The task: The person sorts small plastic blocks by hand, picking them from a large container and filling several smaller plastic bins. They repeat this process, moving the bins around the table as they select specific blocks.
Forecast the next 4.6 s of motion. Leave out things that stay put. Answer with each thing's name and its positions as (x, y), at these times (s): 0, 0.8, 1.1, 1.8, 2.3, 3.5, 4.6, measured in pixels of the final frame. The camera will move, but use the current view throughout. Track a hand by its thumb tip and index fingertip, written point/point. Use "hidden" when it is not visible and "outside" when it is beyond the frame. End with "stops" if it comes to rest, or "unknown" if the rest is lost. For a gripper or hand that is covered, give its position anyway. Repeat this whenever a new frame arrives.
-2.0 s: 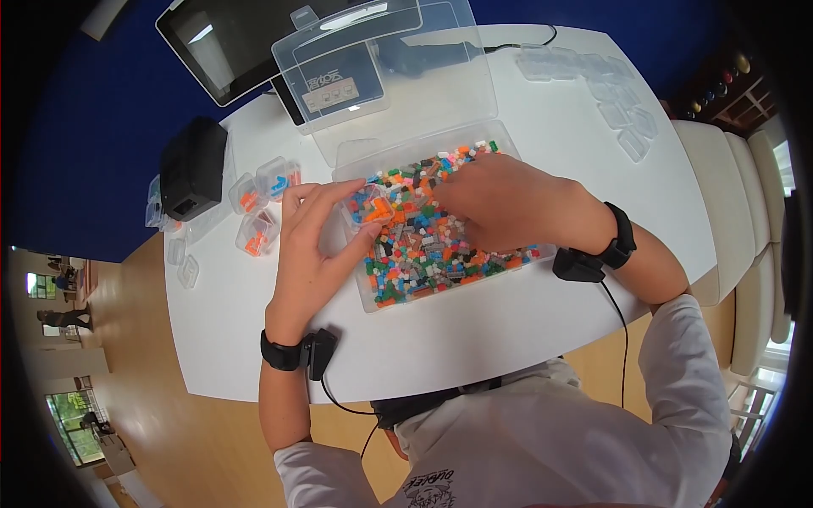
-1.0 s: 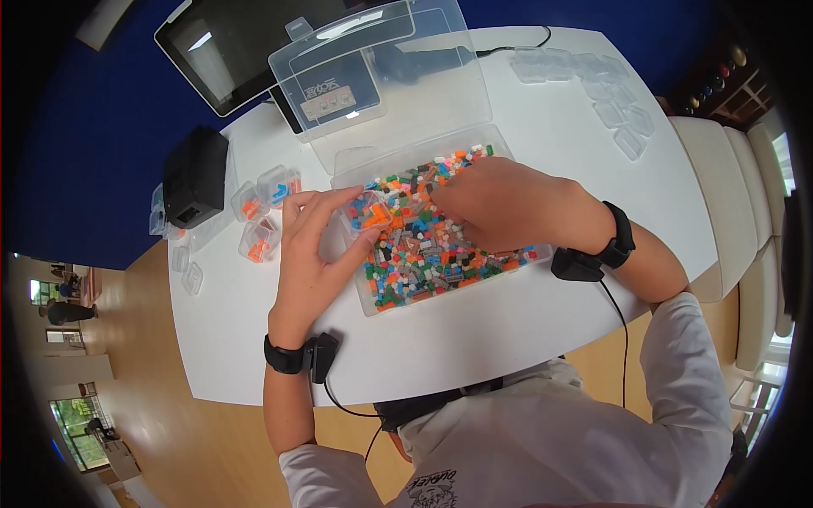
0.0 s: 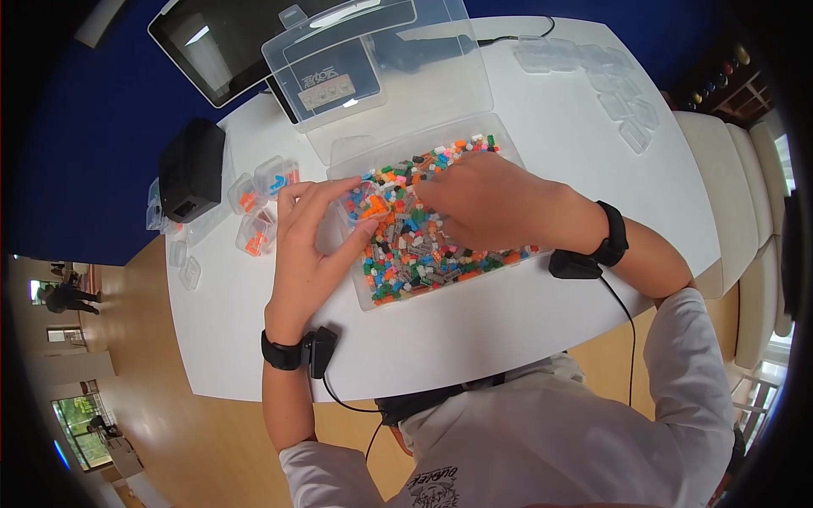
small clear plastic box for orange blocks: (365, 203) (368, 203) (367, 205) (375, 210) (322, 183) (376, 209) (354, 237)
left hand: (366, 228)/(360, 184) (370, 234)/(361, 186) (368, 232)/(361, 186) (373, 244)/(359, 187) (334, 217)/(310, 167) (389, 248)/(323, 164) (384, 247)/(349, 176)
right hand: (453, 222)/(447, 208) (426, 183)/(419, 182) (422, 183)/(411, 180) (424, 168)/(427, 162) (443, 156)/(447, 155) (438, 194)/(402, 110) (419, 240)/(388, 234)

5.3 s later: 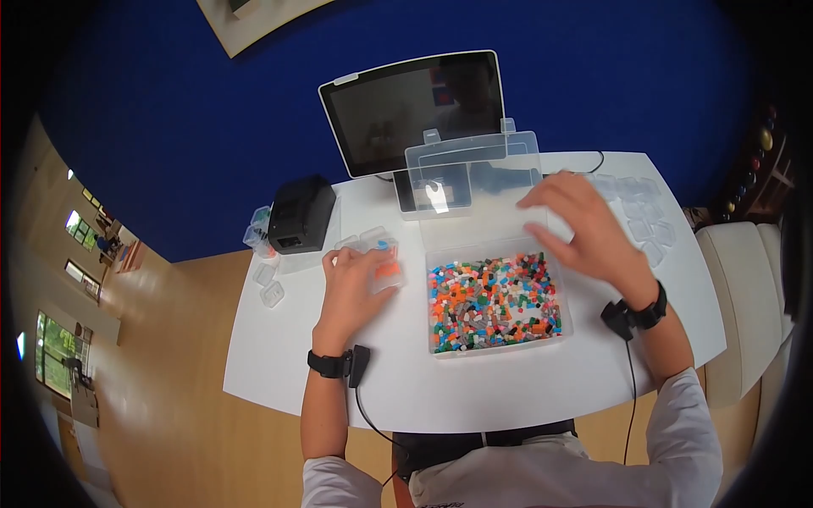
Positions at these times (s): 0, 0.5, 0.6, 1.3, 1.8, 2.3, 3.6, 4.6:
small clear plastic box with hinged lid: hidden (654, 230) (654, 230) (581, 248) (474, 263) (482, 262) (495, 275) (496, 274)
left hand: (390, 291)/(391, 261) (385, 295)/(391, 267) (384, 289)/(388, 265) (483, 307)/(474, 272) (449, 308)/(444, 269) (457, 312)/(446, 276) (454, 316)/(455, 273) (455, 315)/(457, 271)
right hand: (536, 228)/(531, 208) (651, 221)/(653, 211) (656, 224)/(659, 216) (556, 286)/(561, 239) (448, 315)/(452, 264) (469, 317)/(453, 278) (515, 307)/(519, 299) (503, 312)/(504, 307)

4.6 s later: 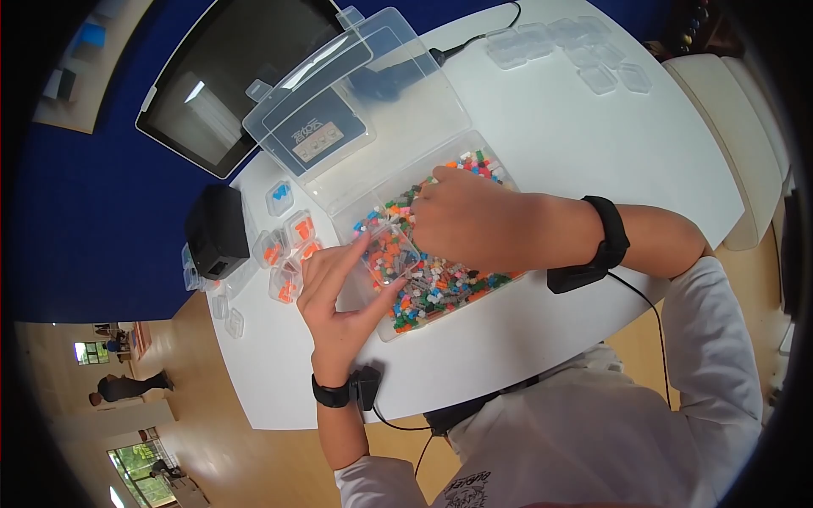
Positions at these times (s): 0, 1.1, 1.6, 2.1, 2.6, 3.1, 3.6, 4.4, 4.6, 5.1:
small clear plastic box with hinged lid: (389, 254) (380, 259) (364, 249) (353, 248) (355, 249) (357, 248) (367, 251) (344, 245) (333, 245) (310, 244)
left hand: (395, 282)/(367, 236) (386, 284)/(353, 243) (379, 277)/(334, 236) (372, 276)/(324, 237) (365, 278)/(323, 236) (374, 276)/(331, 235) (382, 276)/(341, 235) (347, 265)/(319, 238) (335, 261)/(315, 243) (333, 259)/(295, 249)
right hand: (456, 251)/(454, 245) (444, 195)/(422, 197) (449, 229)/(426, 227) (449, 259)/(410, 254) (455, 271)/(415, 261) (457, 279)/(419, 268) (443, 251)/(417, 245) (421, 270)/(383, 257) (404, 251)/(378, 245) (400, 261)/(380, 257)

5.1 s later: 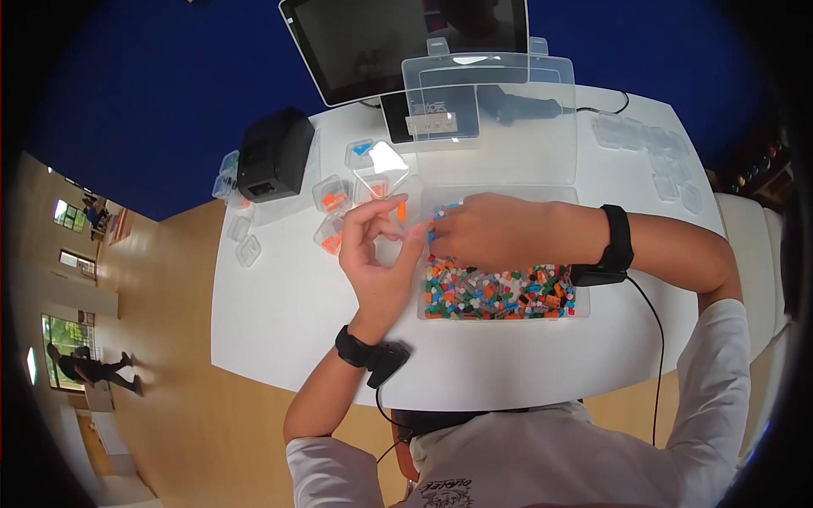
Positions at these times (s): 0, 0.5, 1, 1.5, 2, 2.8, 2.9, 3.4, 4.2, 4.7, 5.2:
small clear plastic box with hinged lid: (409, 207) (422, 211) (425, 212) (437, 219) (444, 226) (420, 202) (419, 202) (421, 203) (420, 204) (435, 213) (448, 234)
left hand: (421, 231)/(393, 204) (426, 238)/(403, 211) (436, 240)/(408, 209) (445, 248)/(415, 199) (452, 253)/(419, 196) (434, 238)/(388, 188) (433, 236)/(385, 185) (430, 232)/(392, 184) (430, 233)/(394, 186) (441, 237)/(408, 185) (455, 256)/(445, 212)
right hand: (468, 262)/(451, 250) (459, 270)/(451, 264) (469, 270)/(465, 259) (469, 272)/(471, 266) (455, 232)/(452, 216) (496, 257)/(479, 255) (498, 252)/(475, 252) (477, 264)/(466, 261) (480, 278)/(488, 274) (487, 283)/(492, 277) (478, 297)/(483, 285)

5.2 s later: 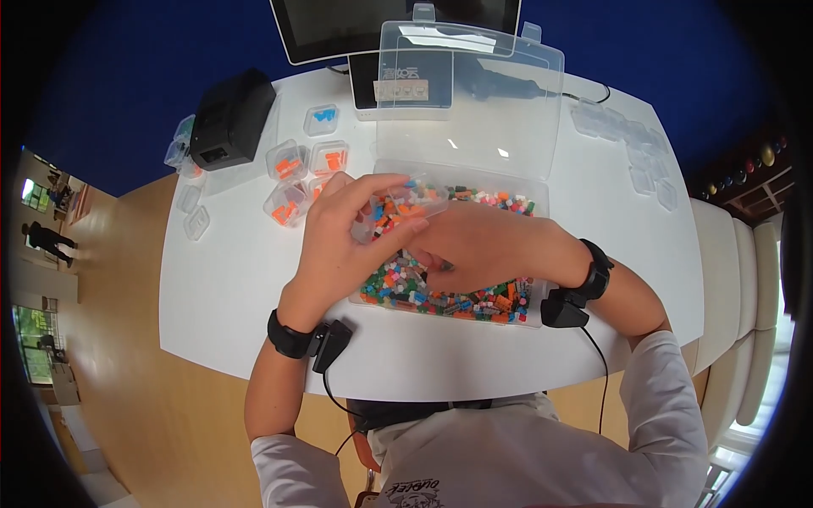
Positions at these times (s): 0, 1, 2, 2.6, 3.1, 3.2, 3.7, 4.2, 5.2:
left hand: (415, 230)/(408, 181) (411, 227)/(393, 170) (415, 228)/(400, 174) (418, 237)/(406, 184) (415, 239)/(410, 197) (415, 241)/(408, 198) (417, 239)/(408, 191) stops
right hand: (439, 277)/(446, 264) (472, 232)/(475, 227) (441, 223)/(444, 206) (428, 238)/(420, 204) (428, 245)/(408, 207) (435, 240)/(411, 205) (432, 245)/(428, 218) (441, 229)/(447, 211) (445, 194)/(440, 179)

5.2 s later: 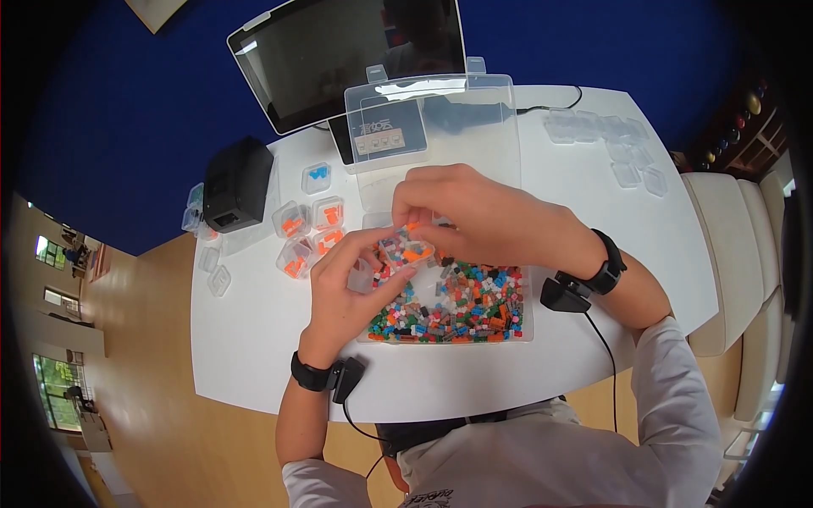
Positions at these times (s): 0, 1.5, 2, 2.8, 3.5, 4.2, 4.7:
right hand: (419, 236)/(412, 224) (463, 248)/(463, 243) (451, 259)/(444, 250) (463, 278)/(443, 257) (457, 271)/(437, 253) (460, 271)/(442, 258) (464, 258)/(447, 252)

